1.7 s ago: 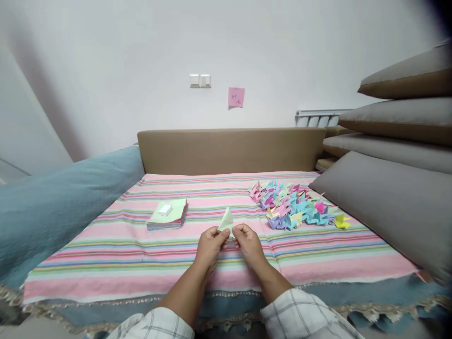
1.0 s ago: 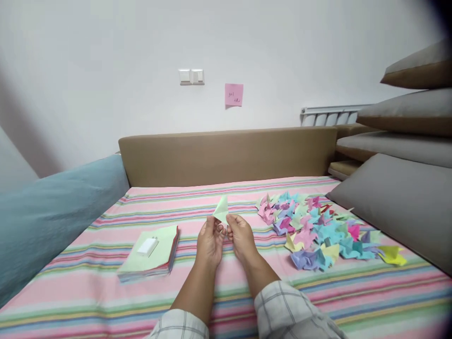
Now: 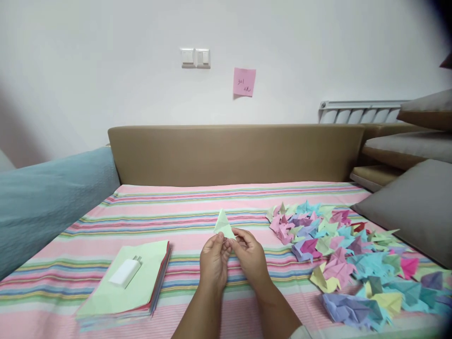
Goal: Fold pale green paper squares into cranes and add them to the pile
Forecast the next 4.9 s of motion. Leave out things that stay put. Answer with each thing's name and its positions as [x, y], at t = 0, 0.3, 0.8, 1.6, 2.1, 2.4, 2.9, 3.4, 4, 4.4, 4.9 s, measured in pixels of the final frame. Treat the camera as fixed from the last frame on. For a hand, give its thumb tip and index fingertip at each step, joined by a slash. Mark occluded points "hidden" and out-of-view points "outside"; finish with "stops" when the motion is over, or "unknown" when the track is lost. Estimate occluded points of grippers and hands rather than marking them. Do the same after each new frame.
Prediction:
pale green origami paper: [224, 225] [223, 225] [235, 224] [225, 233] [228, 234] [231, 231] [230, 226] [229, 226] [240, 229] [240, 227] [231, 240]
left hand: [223, 232]/[221, 236] [225, 233]/[224, 236] [231, 236]/[229, 229] [230, 237]/[224, 229] [212, 228]/[217, 231] [216, 230]/[219, 236] [225, 233]/[223, 237] [225, 232]/[222, 236] [230, 233]/[226, 233] [241, 240]/[238, 233] [232, 239]/[230, 231]
right hand: [231, 240]/[231, 229] [233, 240]/[231, 233] [235, 237]/[236, 230] [227, 246]/[232, 249] [229, 245]/[235, 248] [233, 242]/[238, 245] [238, 237]/[242, 229] [239, 237]/[243, 223] [234, 240]/[235, 237] [243, 234]/[243, 232] [243, 237]/[244, 230]

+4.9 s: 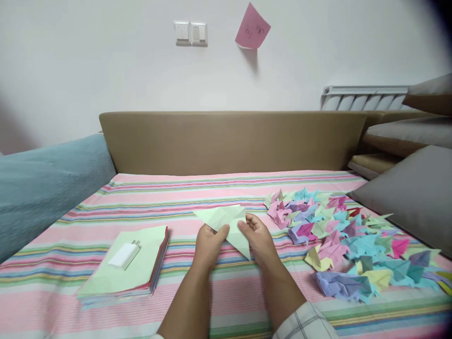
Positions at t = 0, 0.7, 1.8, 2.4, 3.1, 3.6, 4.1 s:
pale green origami paper: [229, 224] [229, 226] [234, 218] [231, 221] [233, 233] [231, 237] [229, 236]
left hand: [230, 223]/[228, 216] [232, 226]/[229, 221] [224, 220]/[217, 212] [226, 221]/[214, 215] [221, 229]/[214, 222] [219, 234]/[218, 229] [222, 243]/[220, 235]

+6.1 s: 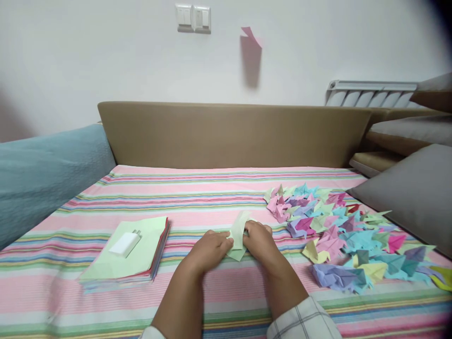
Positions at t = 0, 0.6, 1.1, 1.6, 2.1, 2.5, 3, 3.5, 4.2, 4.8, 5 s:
pale green origami paper: [238, 236] [237, 233] [236, 236] [236, 236] [234, 239] [235, 243] [236, 242] [235, 245] [232, 243] [228, 244] [229, 236]
left hand: [233, 242]/[235, 252] [230, 260]/[229, 226] [224, 245]/[229, 222] [225, 245]/[231, 223] [225, 245]/[231, 227] [227, 246]/[227, 234] [231, 255]/[235, 235] [237, 265]/[235, 236] [232, 229]/[229, 226] [229, 221]/[226, 223] [228, 220]/[225, 222]
right hand: [242, 234]/[239, 235] [236, 242]/[231, 238] [249, 218]/[244, 218] [254, 208]/[243, 211] [249, 211]/[235, 221] [243, 224]/[235, 229] [241, 222]/[239, 233] [241, 234]/[240, 233] [234, 232]/[238, 232] [232, 231]/[234, 234] [234, 226]/[236, 231]

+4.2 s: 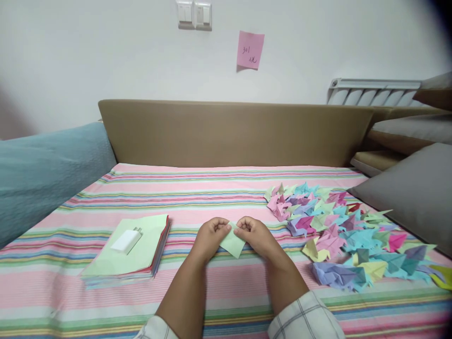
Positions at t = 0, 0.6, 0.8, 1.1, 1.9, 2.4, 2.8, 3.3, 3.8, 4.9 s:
pale green origami paper: [232, 241] [229, 242] [229, 234] [233, 238] [237, 230] [229, 222] [232, 218] [232, 218] [231, 219] [224, 233]
left hand: [233, 227]/[229, 225] [229, 219]/[226, 221] [228, 218]/[225, 220] [233, 223]/[229, 225] [241, 231]/[233, 223] [224, 216]/[217, 213] [219, 213]/[217, 212] [226, 217]/[220, 210] [223, 218]/[219, 208] [217, 232]/[214, 229]
right hand: [235, 230]/[238, 230] [232, 229]/[234, 232] [235, 224]/[236, 229] [235, 222]/[235, 224] [243, 212]/[241, 213] [240, 214]/[243, 215] [242, 214]/[245, 215] [242, 214]/[245, 216] [241, 215]/[244, 217] [235, 228]/[237, 229]

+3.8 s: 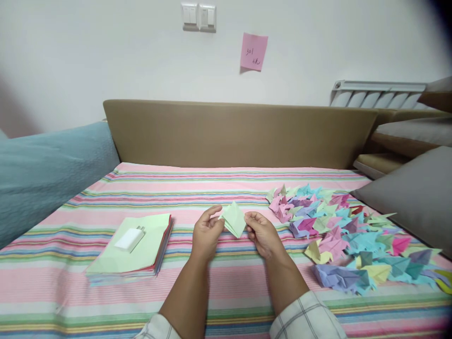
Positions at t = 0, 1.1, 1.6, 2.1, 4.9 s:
pale green origami paper: [234, 219] [227, 233] [226, 239] [226, 239] [232, 236]
left hand: [226, 218]/[222, 208] [219, 232]/[217, 229] [221, 238]/[223, 234] [224, 240]/[227, 232] [235, 249]/[238, 241]
right hand: [244, 216]/[246, 218] [238, 229]/[239, 230] [237, 237]/[231, 234] [235, 243]/[229, 233] [238, 228]/[242, 235]

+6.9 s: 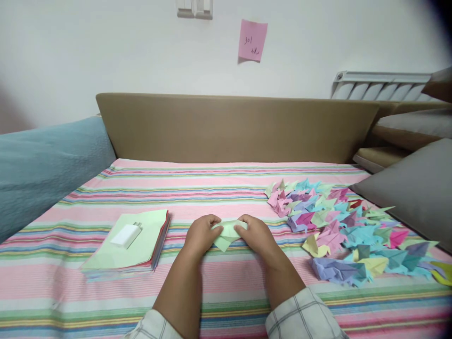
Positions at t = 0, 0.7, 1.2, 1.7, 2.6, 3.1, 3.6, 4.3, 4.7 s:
left hand: [221, 227]/[222, 224] [224, 240]/[226, 230] [216, 243]/[220, 239] [221, 240]/[211, 243] [217, 239]/[231, 226] [218, 238]/[231, 229] [219, 237]/[230, 230] [224, 231]/[219, 224] [228, 234]/[219, 217]
right hand: [237, 226]/[236, 225] [238, 227]/[237, 226] [237, 227]/[236, 225] [237, 226]/[235, 227] [234, 237]/[234, 223] [238, 226]/[237, 227] [237, 222]/[238, 230] [236, 223]/[235, 223] [248, 229]/[246, 210]

